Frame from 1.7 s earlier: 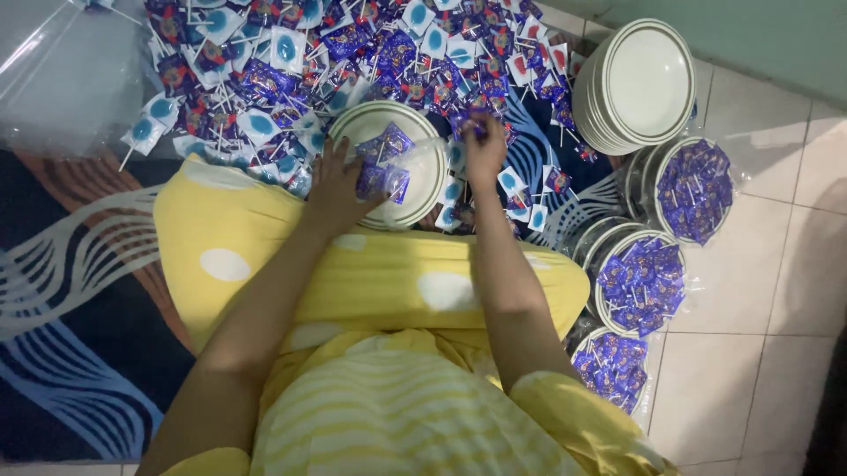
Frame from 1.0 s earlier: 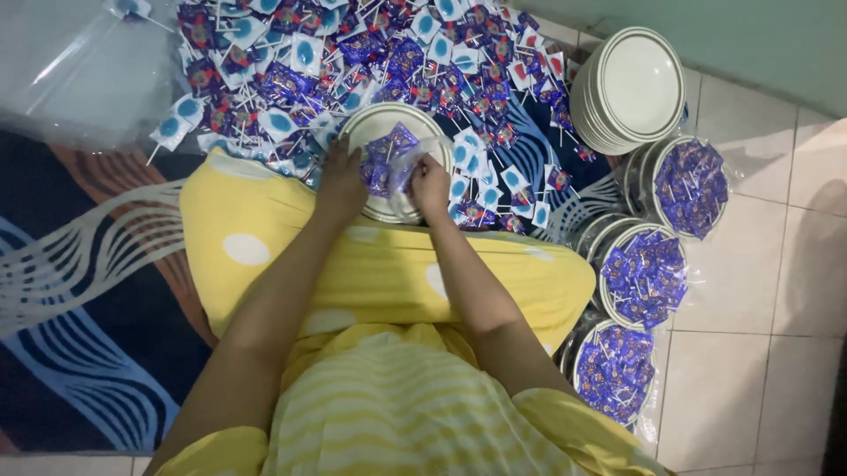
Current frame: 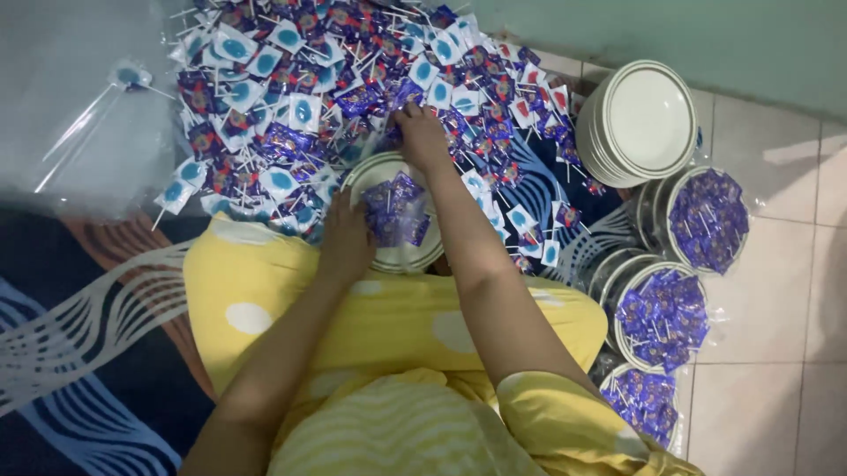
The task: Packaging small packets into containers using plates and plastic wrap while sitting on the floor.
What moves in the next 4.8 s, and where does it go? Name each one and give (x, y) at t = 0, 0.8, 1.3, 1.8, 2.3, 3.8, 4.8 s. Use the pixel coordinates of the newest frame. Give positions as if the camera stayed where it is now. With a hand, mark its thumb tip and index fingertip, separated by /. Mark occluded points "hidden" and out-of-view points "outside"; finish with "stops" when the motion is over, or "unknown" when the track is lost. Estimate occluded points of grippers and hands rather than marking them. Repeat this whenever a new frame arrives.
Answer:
clear plastic bag: (404, 216) (410, 215) (411, 216) (412, 212) (412, 212) (412, 212) (418, 204)
purple lollipop packet: (396, 126) (419, 232) (418, 228) (418, 228) (418, 228) (418, 228) hidden
purple lollipop packet: hidden hidden hidden (406, 103) (470, 151) (436, 211) hidden
purple lollipop packet: hidden hidden hidden hidden hidden (587, 180) (439, 204)
right hand: (401, 141)/(395, 122) (417, 238)/(416, 221) (447, 208)/(440, 206) (420, 122)/(410, 81) (456, 149)/(471, 146) (561, 187)/(572, 171) (449, 199)/(449, 194)

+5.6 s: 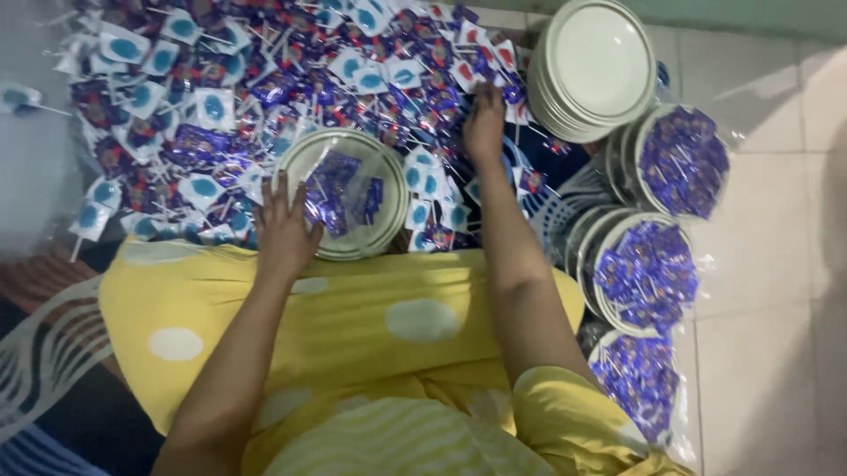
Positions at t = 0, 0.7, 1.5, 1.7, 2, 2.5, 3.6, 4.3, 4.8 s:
purple lollipop packet: (482, 90) (480, 123) (379, 187) (379, 187) (379, 188) hidden hidden hidden hidden
purple lollipop packet: (201, 145) (201, 145) (201, 145) (202, 144) (194, 142) (184, 138) hidden hidden hidden
purple lollipop packet: (274, 89) (274, 89) (274, 89) (274, 89) (274, 89) (274, 89) (274, 89) (265, 86) (325, 131)
left hand: (321, 224)/(301, 183) (318, 222)/(301, 182) (251, 195)/(209, 166) (220, 164)/(188, 150) (212, 149)/(164, 139) (194, 141)/(162, 137) (250, 110)/(252, 71) (285, 120)/(261, 87) (328, 128)/(337, 119)
right hand: (479, 109)/(477, 81) (497, 143)/(496, 139) (379, 225)/(373, 203) (379, 221)/(370, 201) (386, 224)/(372, 208) (398, 199)/(389, 189) (382, 201)/(383, 197) (385, 193)/(382, 178) (389, 181)/(383, 172)

